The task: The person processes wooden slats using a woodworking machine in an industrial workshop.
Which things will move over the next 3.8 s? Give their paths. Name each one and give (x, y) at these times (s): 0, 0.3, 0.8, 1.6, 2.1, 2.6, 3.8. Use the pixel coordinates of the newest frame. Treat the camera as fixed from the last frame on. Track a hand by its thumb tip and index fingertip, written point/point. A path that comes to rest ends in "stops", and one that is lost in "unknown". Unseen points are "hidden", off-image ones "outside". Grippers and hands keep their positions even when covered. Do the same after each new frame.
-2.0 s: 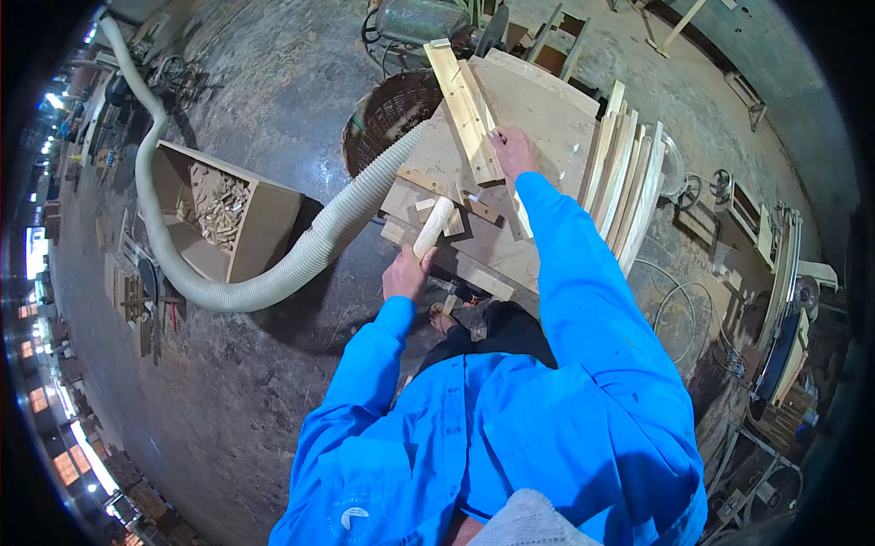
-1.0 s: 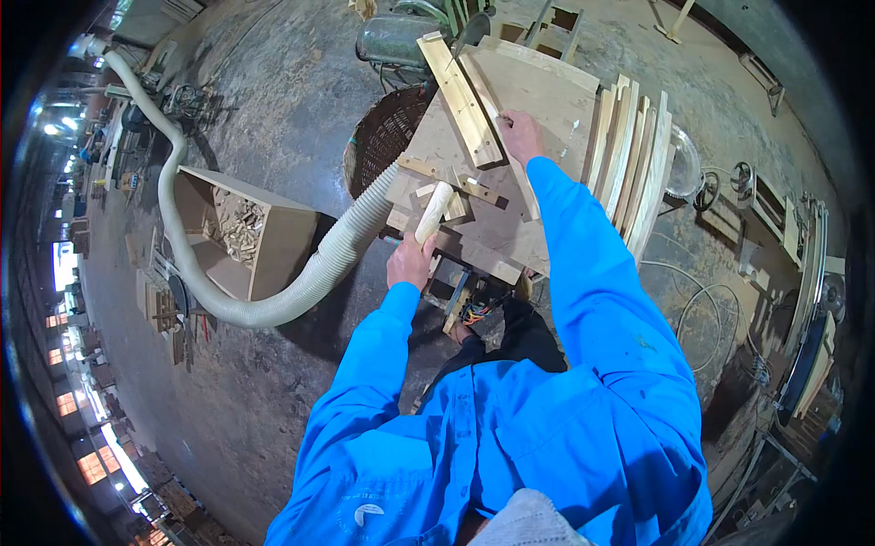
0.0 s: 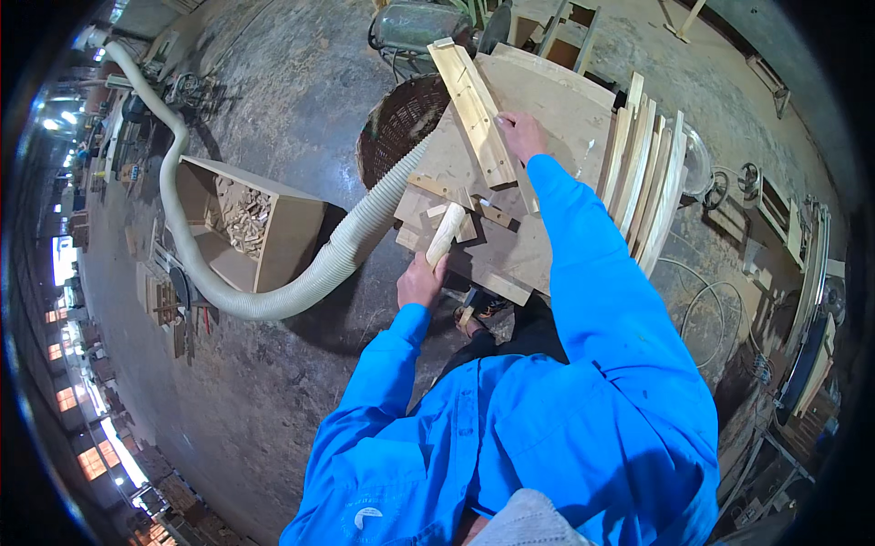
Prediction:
long pale wooden slat: (505, 128) (504, 126) (518, 127) (501, 124) (494, 115) (508, 118) (491, 106)
right hand: (499, 120)/(499, 116) (498, 115)/(499, 110) (521, 112)/(525, 110) (498, 112)/(498, 109) (493, 109)/(491, 106) (512, 113)/(516, 114) (490, 102)/(491, 99)

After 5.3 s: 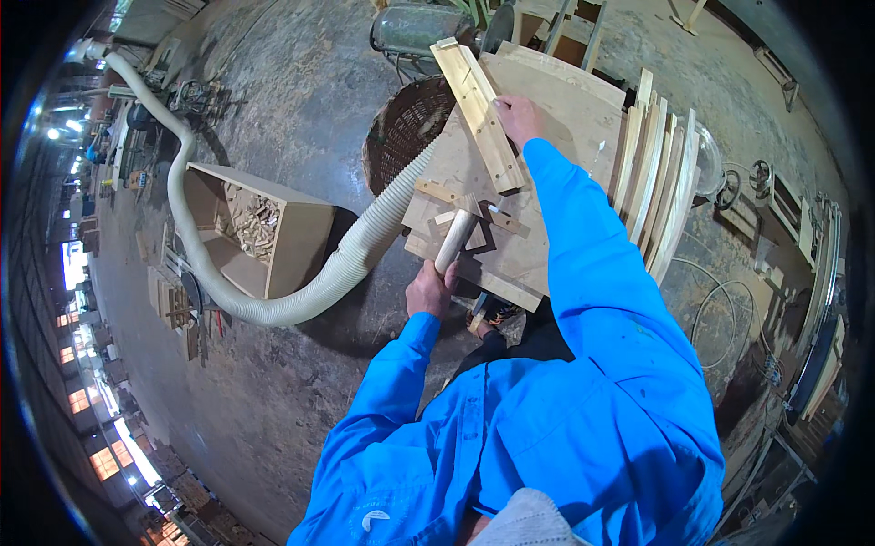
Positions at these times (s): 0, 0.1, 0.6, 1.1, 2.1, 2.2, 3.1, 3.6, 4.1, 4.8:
long pale wooden slat: (495, 102) (493, 99) (502, 99) (500, 104) (490, 87) (488, 87) (483, 91) (480, 72) (483, 68) hidden
right hand: (496, 102)/(495, 101) (495, 101)/(494, 100) (507, 92)/(505, 90) (506, 116)/(509, 112) (490, 87)/(491, 85) (490, 87)/(489, 85) (490, 100)/(492, 101) (486, 79)/(492, 84) (485, 72)/(490, 77) (591, 108)/(594, 99)

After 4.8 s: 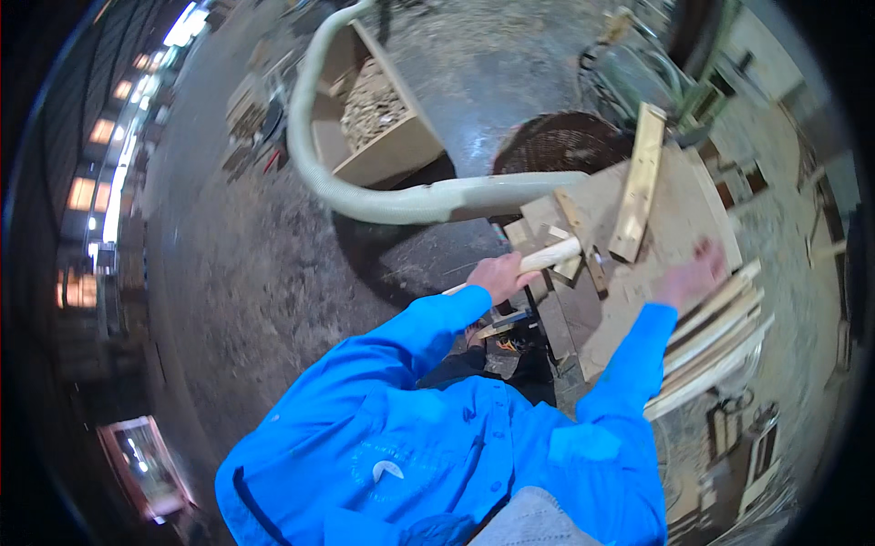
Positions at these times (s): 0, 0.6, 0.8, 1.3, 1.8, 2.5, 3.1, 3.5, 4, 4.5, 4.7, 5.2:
long pale wooden slat: hidden hidden hidden hidden (681, 384) (681, 384) (681, 384) (695, 383) (696, 356) (670, 360) (644, 330) (635, 253)
sliding wooden saw table with fence and handle: (636, 253) (625, 268) stops
left hand: (536, 275)/(513, 268) (525, 279)/(520, 266) (528, 276)/(513, 268) (514, 274)/(497, 268) (517, 270)/(496, 259) (511, 268)/(499, 246) (571, 376)/(605, 364) (575, 381)/(611, 361) (590, 343)/(612, 318) (567, 336)/(572, 331) (556, 353)/(561, 352) (497, 274)/(491, 253)
right hand: (712, 245)/(718, 242) (455, 256)/(463, 229) (509, 311)/(519, 296) (589, 375)/(603, 369) (644, 416)/(651, 419) (627, 407)/(647, 409) (619, 417)/(636, 418) (626, 418)/(640, 418) (630, 419)/(644, 419) (641, 318)/(655, 316) (629, 291)/(634, 288) (627, 228)/(635, 228)

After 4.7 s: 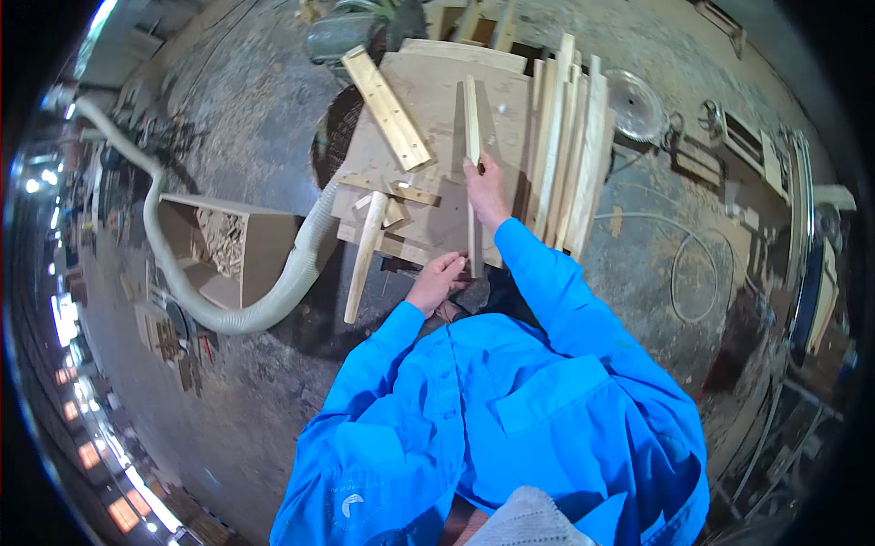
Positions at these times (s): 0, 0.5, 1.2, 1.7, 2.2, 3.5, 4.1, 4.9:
long pale wooden slat: (473, 175) (418, 139) (409, 131) (412, 130) (424, 131) (406, 114) (415, 126) (405, 97)
left hand: (463, 261)/(470, 256) (369, 256)/(352, 248) (388, 246)/(371, 254) (388, 238)/(371, 247) (386, 241)/(371, 249) (384, 243)/(367, 250) (387, 244)/(371, 251) (389, 243)/(373, 248)
right hand: (465, 165)/(471, 159) (421, 130)/(429, 124) (416, 122)/(422, 120) (413, 116)/(420, 111) (429, 121)/(435, 113) (405, 99)/(408, 97) (422, 122)/(428, 116) (410, 93)/(412, 89)

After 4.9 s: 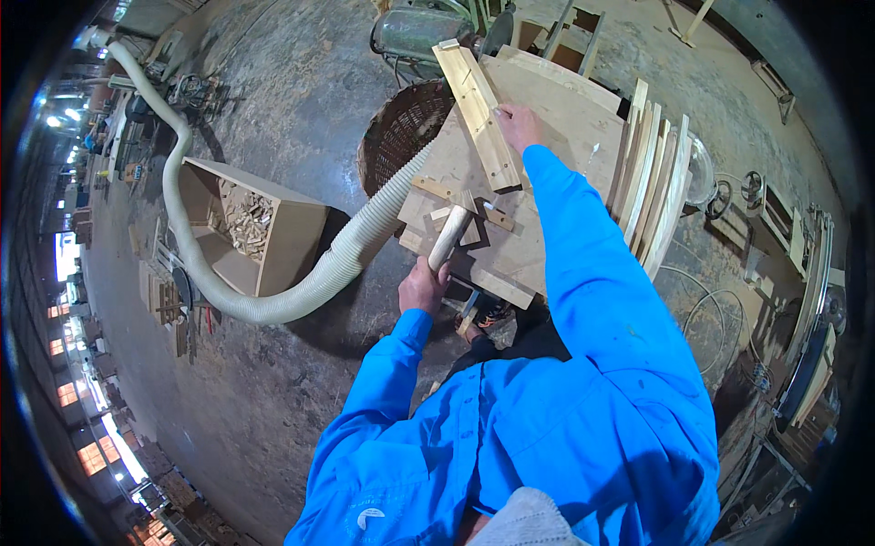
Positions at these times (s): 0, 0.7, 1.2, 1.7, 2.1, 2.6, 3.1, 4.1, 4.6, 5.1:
long pale wooden slat: (502, 119) (513, 122) (505, 130) (496, 111) (498, 101) (509, 108) (496, 117) (496, 98) (499, 102) (490, 97)
right hand: (496, 111)/(497, 107) (515, 106)/(518, 108) (505, 128)/(503, 125) (494, 109)/(495, 105) (497, 98)/(495, 96) (509, 110)/(513, 107) (498, 122)/(498, 121) (495, 94)/(494, 92) (500, 113)/(508, 106) (496, 108)/(495, 107)

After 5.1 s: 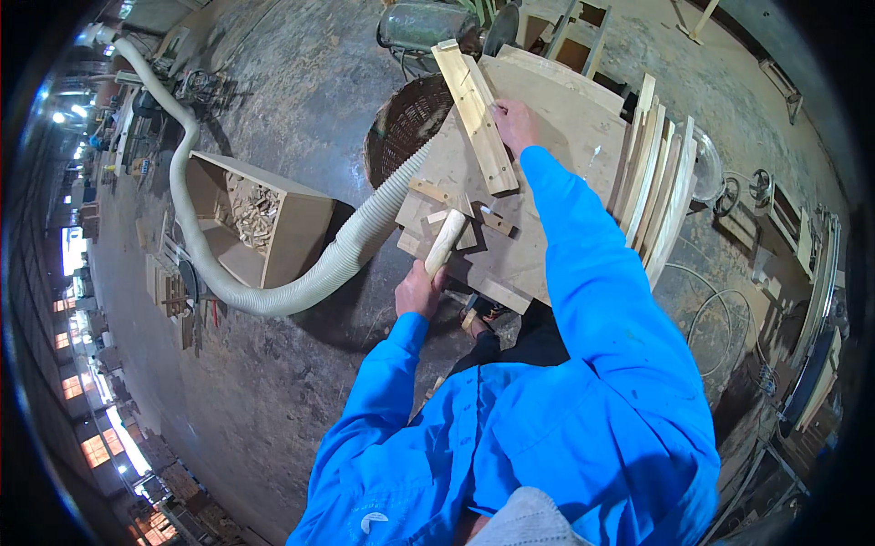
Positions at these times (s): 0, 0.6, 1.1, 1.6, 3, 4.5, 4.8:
long pale wooden slat: (487, 96) (480, 84) (491, 77) (495, 85) (481, 66) hidden hidden
sliding wooden saw table with fence and handle: (513, 177) (512, 172) (524, 158) (514, 173) (517, 157) (509, 209) (509, 209)
small wood offcut: hidden hidden hidden hidden hidden (384, 375) (414, 366)
left hand: (443, 269)/(423, 272) (443, 267)/(424, 271) (449, 249)/(429, 253) (444, 263)/(423, 267) (447, 257)/(427, 260) (382, 371)/(389, 368) (407, 363)/(420, 360)
right hand: (492, 107)/(493, 105) (483, 93)/(485, 91) (496, 75)/(496, 76) (498, 98)/(504, 94) (483, 68)/(484, 69) (467, 275)/(469, 244) (485, 271)/(488, 232)

